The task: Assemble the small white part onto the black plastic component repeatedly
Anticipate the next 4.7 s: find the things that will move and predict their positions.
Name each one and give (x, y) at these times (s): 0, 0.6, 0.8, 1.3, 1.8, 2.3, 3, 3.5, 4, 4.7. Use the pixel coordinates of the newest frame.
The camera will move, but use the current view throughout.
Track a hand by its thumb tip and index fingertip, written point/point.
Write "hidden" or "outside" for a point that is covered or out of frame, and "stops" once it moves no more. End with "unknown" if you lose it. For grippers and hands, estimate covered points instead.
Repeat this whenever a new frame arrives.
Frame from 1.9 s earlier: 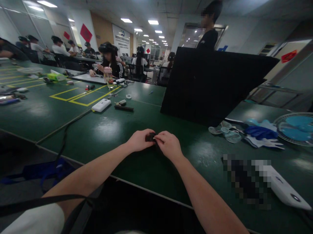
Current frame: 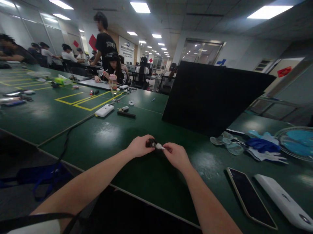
black plastic housing: (151, 143) (152, 144) (152, 145) (149, 143) (108, 132) (111, 121) (133, 131) (136, 133) (171, 148) (147, 139)
small white gear wheel: (154, 145) (155, 146) (155, 146) (151, 144) (130, 141) (108, 138) hidden hidden hidden (161, 147)
small white part with pointed tip: (159, 146) (160, 146) (159, 148) (157, 146) (115, 133) (119, 127) stops
left hand: (154, 149)/(154, 140) (154, 149)/(154, 140) (154, 150)/(155, 140) (148, 148)/(150, 138) (105, 135)/(114, 129) (113, 121)/(109, 116) (136, 135)/(134, 127) (139, 136)/(138, 130) (174, 151)/(173, 141) (147, 142)/(149, 132)
right hand: (164, 150)/(162, 148) (163, 146)/(161, 146) (161, 147)/(161, 149) (172, 138)/(173, 151) (168, 142)/(170, 150) (167, 142)/(169, 149) (173, 138)/(172, 148) (179, 136)/(175, 146) (197, 136)/(183, 142) (161, 148)/(161, 145)

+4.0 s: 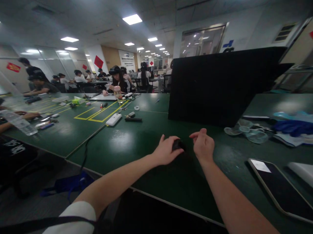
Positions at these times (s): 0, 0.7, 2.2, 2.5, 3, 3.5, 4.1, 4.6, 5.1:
black plastic housing: (178, 145) (154, 140) (158, 144) (159, 144) (158, 144) (156, 144) (138, 133) (126, 126) (167, 135)
small white gear wheel: hidden (170, 145) (160, 144) (162, 146) (161, 145) (160, 144) (141, 141) (127, 138) (141, 142)
small white part with pointed tip: (127, 133) (127, 133) (174, 147) (169, 143) (165, 145) (164, 144) (128, 136) (131, 131) hidden
left hand: (181, 148)/(179, 138) (155, 142)/(155, 133) (159, 148)/(159, 139) (160, 149)/(160, 140) (161, 150)/(160, 141) (159, 148)/(159, 139) (123, 137)/(128, 131) (127, 127)/(123, 122) (167, 137)/(165, 131)
right hand: (201, 128)/(190, 138) (169, 147)/(169, 144) (174, 150)/(173, 149) (169, 142)/(169, 142) (166, 144)/(168, 146) (173, 136)/(175, 147) (174, 137)/(178, 149) (174, 137)/(178, 149) (183, 134)/(184, 142)

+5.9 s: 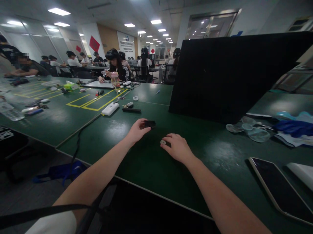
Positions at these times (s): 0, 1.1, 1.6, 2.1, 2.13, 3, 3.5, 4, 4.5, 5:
black plastic housing: (149, 124) (156, 138) (155, 138) (158, 139) (158, 139) (159, 139) (157, 138) stops
small white gear wheel: (163, 142) (160, 141) (159, 140) (160, 140) (160, 140) (161, 140) (158, 139) (160, 139) (156, 136) (158, 139)
small white part with pointed tip: hidden hidden hidden (178, 135) (179, 134) (183, 134) (186, 134) (166, 137) stops
left hand: (150, 128)/(148, 121) (159, 145)/(161, 136) (159, 145)/(161, 135) (159, 143)/(159, 134) (159, 143)/(159, 134) (160, 145)/(161, 135) (158, 142)/(159, 133) (159, 143)/(159, 134) (155, 139)/(155, 131) (158, 143)/(158, 134)
right hand: (162, 146)/(162, 140) (162, 142)/(160, 144) (162, 142)/(160, 143) (175, 136)/(179, 129) (175, 137)/(179, 129) (172, 134)/(174, 134) (183, 137)/(184, 130) (171, 140)/(168, 136) (167, 137)/(167, 136) (168, 133)/(165, 135)

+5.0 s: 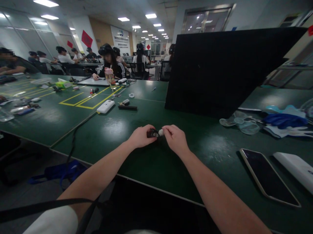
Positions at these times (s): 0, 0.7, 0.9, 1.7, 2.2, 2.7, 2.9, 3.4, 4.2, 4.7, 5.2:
black plastic housing: (153, 133) (153, 133) (153, 135) (154, 134) (137, 126) (113, 115) (119, 113) (158, 119) (146, 121) (155, 133) (156, 135)
small white gear wheel: (155, 135) (155, 134) (155, 137) (156, 135) (138, 127) (118, 131) (118, 131) (118, 131) (118, 131) (162, 133) (159, 136)
small white part with pointed tip: (161, 133) (160, 135) (161, 137) (161, 136) (143, 128) (126, 120) (126, 120) hidden hidden hidden hidden
left hand: (155, 139)/(155, 130) (155, 139)/(156, 130) (156, 140)/(156, 131) (156, 140)/(156, 131) (139, 132)/(140, 123) (115, 118)/(114, 110) (121, 112)/(117, 110) (162, 122)/(160, 116) (148, 123)/(145, 116) (156, 137)/(159, 128) (157, 139)/(159, 130)
right hand: (164, 128)/(162, 130) (161, 133)/(165, 140) (163, 131)/(168, 140) (165, 130)/(166, 135) (171, 127)/(171, 136) (169, 130)/(172, 139) (170, 129)/(172, 138) (187, 121)/(182, 131) (158, 147)/(162, 139) (163, 135)/(164, 134) (167, 133)/(168, 133)

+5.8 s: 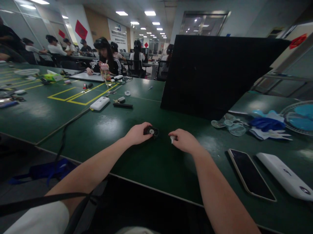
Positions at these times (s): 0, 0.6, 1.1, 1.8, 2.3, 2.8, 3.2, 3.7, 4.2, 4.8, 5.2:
black plastic housing: (151, 131) (151, 133) (150, 132) (150, 132) (150, 133) (151, 133) (150, 133) (128, 121) (109, 112) (161, 129) (162, 123)
small white gear wheel: (152, 131) (154, 134) (154, 133) (153, 133) (154, 134) (154, 134) (154, 134) (132, 132) (113, 130) stops
small white part with pointed tip: (173, 138) (160, 133) (158, 133) (158, 133) (158, 133) (158, 134) (159, 134) (118, 122) (165, 135) stops
left hand: (151, 135)/(152, 126) (153, 138)/(154, 129) (153, 138)/(153, 129) (153, 138)/(153, 129) (153, 138)/(153, 130) (154, 139)/(155, 130) (153, 138)/(153, 129) (114, 124)/(122, 117) (110, 110)/(108, 108) (164, 132)/(162, 125) (161, 123)/(160, 118)
right hand: (173, 140)/(169, 135) (160, 135)/(158, 133) (160, 133)/(157, 131) (160, 134)/(158, 132) (160, 133)/(159, 134) (159, 134)/(161, 136) (169, 123)/(170, 137) (164, 131)/(167, 138) (163, 132)/(167, 138) (188, 118)/(182, 124) (186, 121)/(181, 125)

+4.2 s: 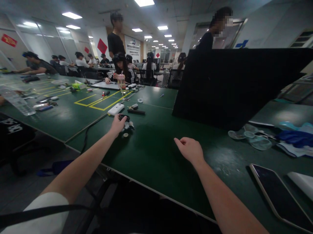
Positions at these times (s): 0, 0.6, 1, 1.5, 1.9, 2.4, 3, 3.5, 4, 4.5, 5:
black plastic housing: (124, 118) (173, 137) (174, 131) (161, 137) (162, 141) (162, 140) (161, 140) (161, 140) (160, 140) (127, 124) (126, 109)
small white gear wheel: (126, 135) (126, 135) (126, 135) (167, 149) (165, 142) (163, 140) (164, 142) (164, 142) (162, 141) (145, 130) (131, 122)
small white part with pointed tip: (131, 125) (131, 125) (131, 125) (131, 125) (151, 134) (175, 145) (170, 139) (168, 141) (167, 140) (131, 123) hidden
left hand: (125, 116)/(123, 114) (176, 141)/(174, 133) (173, 132)/(173, 126) (161, 140)/(162, 131) (164, 147)/(167, 137) (162, 143)/(163, 135) (164, 147)/(164, 138) (164, 147)/(163, 138) (161, 145)/(161, 136) (124, 128)/(131, 122) (129, 110)/(125, 107)
right hand: (175, 140)/(178, 147) (201, 128)/(195, 134) (199, 131)/(194, 134) (168, 150)/(168, 151) (169, 142)/(165, 141) (179, 146)/(174, 141) (171, 141)/(169, 139) (172, 139)/(172, 137) (190, 131)/(184, 138) stops

